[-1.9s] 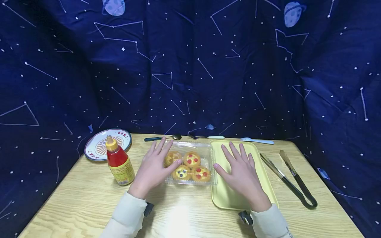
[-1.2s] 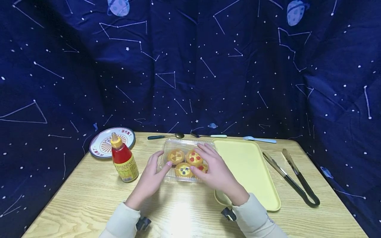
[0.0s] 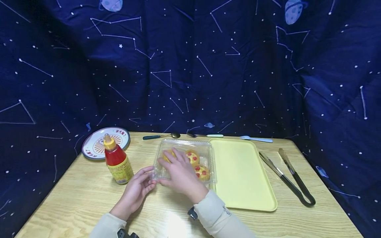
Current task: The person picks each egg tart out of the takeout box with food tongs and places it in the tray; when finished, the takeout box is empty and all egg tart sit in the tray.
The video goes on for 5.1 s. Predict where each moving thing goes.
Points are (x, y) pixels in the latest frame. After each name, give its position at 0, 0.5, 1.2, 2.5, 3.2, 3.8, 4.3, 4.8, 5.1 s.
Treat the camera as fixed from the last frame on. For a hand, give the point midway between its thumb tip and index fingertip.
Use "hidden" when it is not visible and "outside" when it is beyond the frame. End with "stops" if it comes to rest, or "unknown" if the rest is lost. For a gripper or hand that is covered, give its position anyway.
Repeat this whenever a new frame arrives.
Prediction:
right hand: (162, 169) (164, 169) (165, 169) (175, 167) (191, 167) (199, 167) (202, 166) (199, 159) (204, 137)

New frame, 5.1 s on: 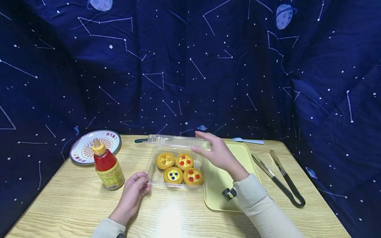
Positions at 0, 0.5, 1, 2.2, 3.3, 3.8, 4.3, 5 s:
clear plastic takeout box: (177, 161) (177, 154) (179, 150) stops
right hand: (198, 140) (210, 118) (211, 119) (218, 127) (266, 156) (277, 164) (281, 169) (282, 172)

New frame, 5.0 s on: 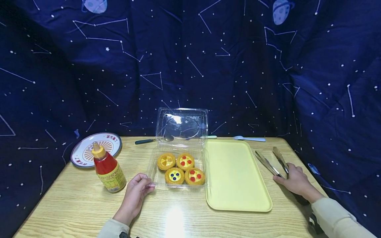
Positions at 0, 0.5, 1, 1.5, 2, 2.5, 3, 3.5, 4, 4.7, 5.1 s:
metal food tongs with black handle: (282, 174) (283, 166) (268, 162) (250, 156) (228, 153) (207, 151) (196, 161) (190, 163) stops
right hand: (284, 169) (281, 160) (266, 157) (248, 149) (226, 147) (206, 149) (193, 160) (188, 163) stops

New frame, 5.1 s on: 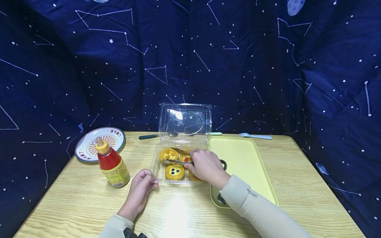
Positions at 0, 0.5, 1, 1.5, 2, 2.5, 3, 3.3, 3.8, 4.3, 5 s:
metal food tongs with black handle: (193, 159) (204, 157) (223, 154) (246, 154) (250, 156) (249, 159) (249, 160) (250, 158) (242, 155) (228, 161) (216, 163)
egg tart with yellow fruit topping: (169, 156) (175, 148) (195, 141) (218, 136) (224, 140) (225, 147) stops
right hand: (192, 162) (200, 155) (220, 152) (243, 149) (246, 152) (246, 156) (244, 157) (246, 155) (239, 153) (224, 158) (212, 162)

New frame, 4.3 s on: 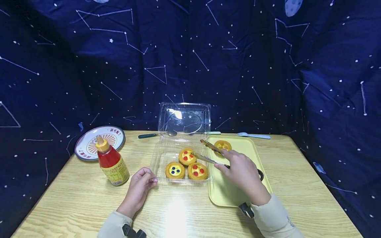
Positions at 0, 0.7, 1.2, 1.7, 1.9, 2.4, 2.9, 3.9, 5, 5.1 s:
metal food tongs with black handle: (226, 159) (214, 162) (210, 162) (207, 162) (207, 161) (207, 161) (212, 161) (249, 156) (266, 161) (266, 161)
egg tart with red berry topping: (188, 157) (188, 157) (188, 157) (185, 157) (185, 157) (186, 157) (187, 153) (222, 139) (243, 146) (243, 147)
right hand: (222, 157) (211, 161) (208, 163) (205, 163) (205, 163) (205, 162) (207, 159) (244, 152) (262, 156) (261, 157)

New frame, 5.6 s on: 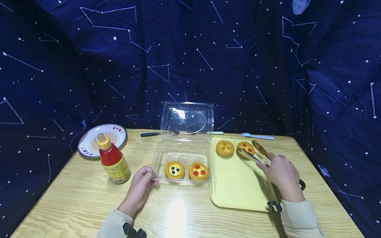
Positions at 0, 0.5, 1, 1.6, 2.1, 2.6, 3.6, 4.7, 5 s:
metal food tongs with black handle: (270, 163) (270, 161) (251, 162) (223, 167) (209, 169) (203, 167) (202, 169) (207, 166) (215, 166)
egg tart with blueberry topping: (175, 171) (175, 171) (175, 171) (175, 171) (175, 171) (175, 171) (175, 167) (177, 161) (185, 160)
right hand: (266, 159) (265, 156) (246, 158) (219, 166) (205, 168) (200, 168) (198, 169) (202, 165) (211, 164)

